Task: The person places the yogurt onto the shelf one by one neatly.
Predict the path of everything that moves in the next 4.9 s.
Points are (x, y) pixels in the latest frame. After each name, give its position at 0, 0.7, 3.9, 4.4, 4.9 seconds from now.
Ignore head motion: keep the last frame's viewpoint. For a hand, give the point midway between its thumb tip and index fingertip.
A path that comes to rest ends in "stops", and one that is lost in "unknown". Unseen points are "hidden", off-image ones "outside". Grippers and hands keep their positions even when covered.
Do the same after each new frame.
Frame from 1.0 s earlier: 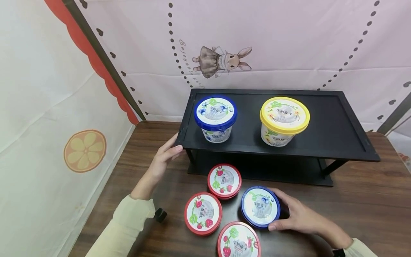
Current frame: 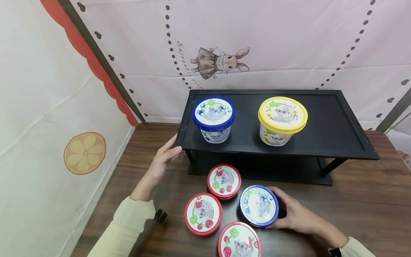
blue-lidded blueberry yogurt tub: (259, 206) (270, 196) (345, 155) (349, 143) (351, 134)
right hand: (254, 204) (266, 194) (335, 155) (340, 146) (341, 138)

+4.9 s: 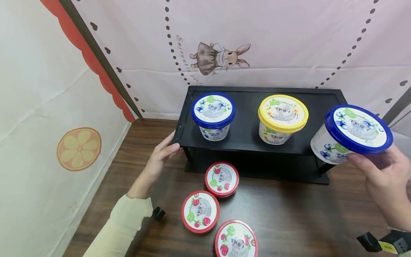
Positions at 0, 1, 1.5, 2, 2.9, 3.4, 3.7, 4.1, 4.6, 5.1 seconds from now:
blue-lidded blueberry yogurt tub: (351, 134) (344, 125) (338, 124) (338, 123) (341, 121) stops
right hand: (341, 138) (335, 129) (332, 127) (333, 126) (336, 125) (337, 126) (338, 126) (339, 126) (349, 127) (363, 122)

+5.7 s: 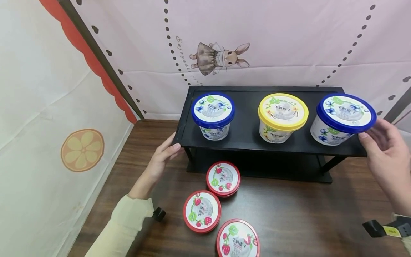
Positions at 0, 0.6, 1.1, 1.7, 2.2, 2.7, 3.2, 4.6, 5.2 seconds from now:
left hand: (172, 135) (171, 142) (171, 154) (192, 166) (201, 173) (208, 172) (210, 174) (201, 174) (207, 178)

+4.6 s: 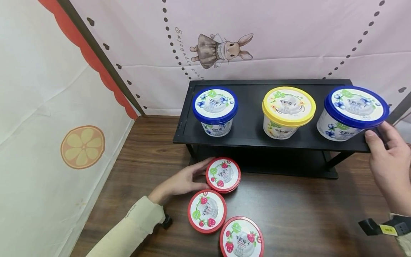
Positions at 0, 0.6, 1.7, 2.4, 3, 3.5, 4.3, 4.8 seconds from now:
red-lidded strawberry yogurt tub: (223, 176) (223, 176) (220, 167) (215, 157) (216, 153) stops
left hand: (203, 171) (210, 175) (206, 166) (201, 155) (203, 151) (202, 148) stops

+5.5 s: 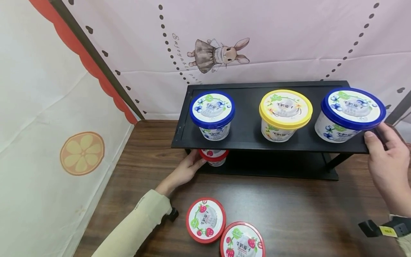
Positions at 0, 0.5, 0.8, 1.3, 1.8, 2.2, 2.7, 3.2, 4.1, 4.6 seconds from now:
red-lidded strawberry yogurt tub: (206, 220) (206, 220) (206, 220) (206, 220) (206, 220) (206, 220) (206, 220) (205, 220) (206, 214) (209, 200)
left hand: (197, 149) (192, 154) (190, 158) (188, 165) (191, 180) (191, 197) (193, 207) (194, 211) (196, 207) (197, 194)

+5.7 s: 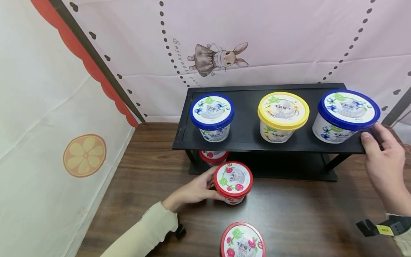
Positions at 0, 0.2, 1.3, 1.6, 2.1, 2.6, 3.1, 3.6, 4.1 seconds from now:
red-lidded strawberry yogurt tub: (234, 183) (237, 180) (253, 170) (257, 168) (259, 164) (262, 163) (261, 160) stops
left hand: (218, 178) (222, 175) (234, 165) (238, 162) (239, 159) (242, 157) (241, 155) (244, 156) (247, 155)

